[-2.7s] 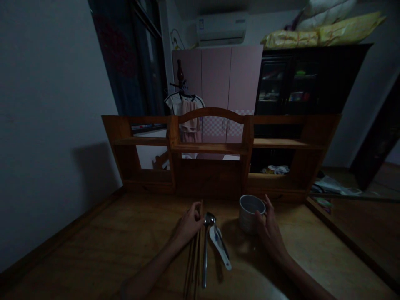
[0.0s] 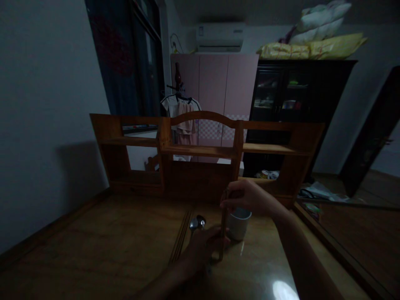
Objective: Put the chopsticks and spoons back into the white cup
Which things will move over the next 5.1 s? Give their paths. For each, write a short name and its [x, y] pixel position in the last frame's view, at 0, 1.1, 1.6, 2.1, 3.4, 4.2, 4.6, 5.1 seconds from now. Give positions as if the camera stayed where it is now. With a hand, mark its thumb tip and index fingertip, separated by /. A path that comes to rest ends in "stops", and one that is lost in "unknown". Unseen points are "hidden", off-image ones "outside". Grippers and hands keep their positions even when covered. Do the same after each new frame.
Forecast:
pair of light wooden chopsticks: [182, 233] [182, 233] [182, 233] [165, 265] [229, 212] [225, 213] [227, 214] [169, 163]
light wooden chopstick: [223, 229] [224, 224] [224, 224] [223, 223] [231, 222] [229, 221] [229, 222] [222, 225]
left hand: [226, 237]/[230, 236] [188, 216]/[183, 218] [182, 217]/[181, 218] [181, 217]/[180, 220] [235, 206]/[233, 204] [234, 214]/[232, 213] [238, 219]/[232, 217] [179, 157]/[179, 161]
right hand: [222, 205]/[225, 205] [223, 203]/[228, 204] [224, 201]/[228, 203] [224, 200]/[229, 203] [233, 199]/[236, 201] [231, 198]/[232, 199] [233, 200]/[233, 200] [225, 172]/[223, 165]

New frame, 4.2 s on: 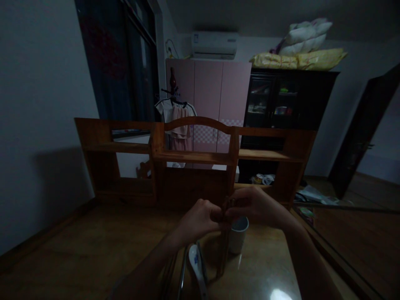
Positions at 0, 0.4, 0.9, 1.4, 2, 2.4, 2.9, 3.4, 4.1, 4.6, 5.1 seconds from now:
pair of light wooden chopsticks: [222, 242] [223, 242] [171, 188] [170, 185] [219, 230] [223, 233] [225, 228] [225, 228] [248, 193] [249, 198] [250, 193]
light wooden chopstick: [226, 240] [226, 241] [218, 245] [169, 262] hidden hidden hidden hidden hidden hidden hidden
left hand: [231, 231]/[228, 229] [235, 237]/[229, 233] [171, 169]/[171, 173] [175, 169]/[175, 173] [230, 221]/[234, 212] [234, 228]/[234, 231] [232, 227]/[230, 230] [232, 226]/[231, 229] [224, 215]/[230, 230] [223, 212]/[228, 238] [222, 223]/[226, 232]
right hand: [228, 214]/[229, 214] [229, 215]/[229, 215] [221, 184]/[219, 175] [182, 219]/[183, 211] [223, 207]/[220, 203] [228, 213]/[224, 211] [224, 212]/[225, 214] [225, 212]/[226, 213] [267, 170]/[264, 172] unknown

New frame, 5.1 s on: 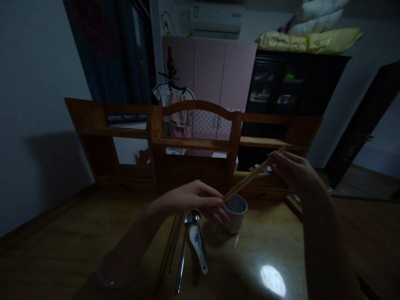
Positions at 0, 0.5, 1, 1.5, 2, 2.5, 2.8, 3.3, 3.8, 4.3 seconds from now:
pair of light wooden chopsticks: [253, 175] [246, 178] [234, 183] [226, 215] [225, 214] [225, 215] [257, 173] [239, 193] [236, 190] [234, 190]
left hand: [224, 202]/[228, 212] [216, 215]/[218, 220] [208, 218]/[212, 220] [233, 213]/[236, 209] [232, 214]/[231, 213] [234, 208]/[233, 207] [205, 175]/[206, 175] [179, 199]/[179, 197] [179, 211]/[175, 208] [181, 213]/[174, 210]
right hand: [274, 155]/[269, 156] [263, 159]/[260, 159] [247, 165]/[245, 167] [226, 195]/[226, 198] [225, 197]/[225, 199] [226, 191]/[227, 194] [275, 158]/[271, 159] [243, 176]/[245, 182] [237, 179]/[238, 184] [233, 181]/[234, 184]

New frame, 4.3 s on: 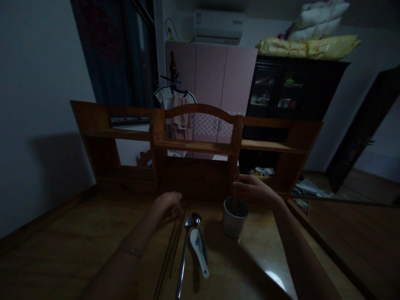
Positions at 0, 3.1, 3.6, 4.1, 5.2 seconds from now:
pair of light wooden chopsticks: [236, 193] [234, 181] stops
light wooden chopstick: hidden [174, 241] [229, 221] [223, 225] [225, 230]
dark wooden chopstick: hidden [177, 238] [231, 225] [226, 227] [228, 230]
left hand: [182, 215]/[175, 212] [189, 198]/[190, 199] [234, 187]/[234, 183] [236, 196]/[235, 196] [231, 207]/[233, 210]

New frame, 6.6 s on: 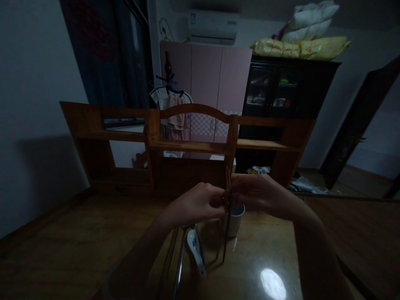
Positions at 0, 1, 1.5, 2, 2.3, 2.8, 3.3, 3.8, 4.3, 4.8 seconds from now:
light wooden chopstick: [221, 229] [224, 229] [223, 229] [222, 229] [221, 230] [156, 250] [160, 257] stops
dark wooden chopstick: hidden hidden hidden hidden hidden [168, 256] [168, 256] [167, 260] [179, 216] [206, 218]
left hand: [226, 213]/[230, 215] [234, 205]/[234, 208] [233, 204]/[231, 209] [234, 204]/[229, 209] [233, 200]/[226, 205] [183, 204]/[180, 203] unknown

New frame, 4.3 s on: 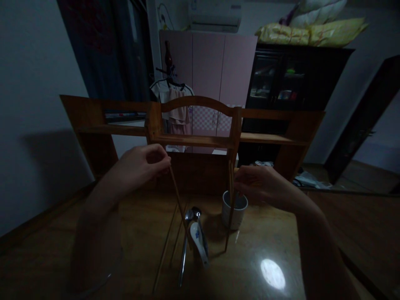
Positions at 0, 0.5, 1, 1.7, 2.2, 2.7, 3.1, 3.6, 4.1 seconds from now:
dark wooden chopstick: [230, 217] [229, 218] [224, 225] [228, 215] [227, 220] [226, 224] [228, 216] stops
dark wooden chopstick: [181, 208] [211, 210] [222, 222] [228, 216] [231, 222] [230, 226] [230, 219] stops
left hand: [174, 160]/[170, 163] [221, 179]/[220, 180] [227, 192]/[229, 186] [231, 188]/[234, 184] [232, 186]/[234, 181] [234, 187]/[233, 180] [234, 187]/[233, 182] [236, 192]/[233, 186] [238, 195]/[233, 199]
right hand: [236, 186]/[236, 187] [234, 189]/[234, 187] [237, 191]/[231, 180] [238, 187]/[236, 175] [240, 187]/[238, 183] [238, 188]/[237, 182] [238, 189]/[235, 184] [237, 188]/[236, 186] [237, 189]/[238, 187]

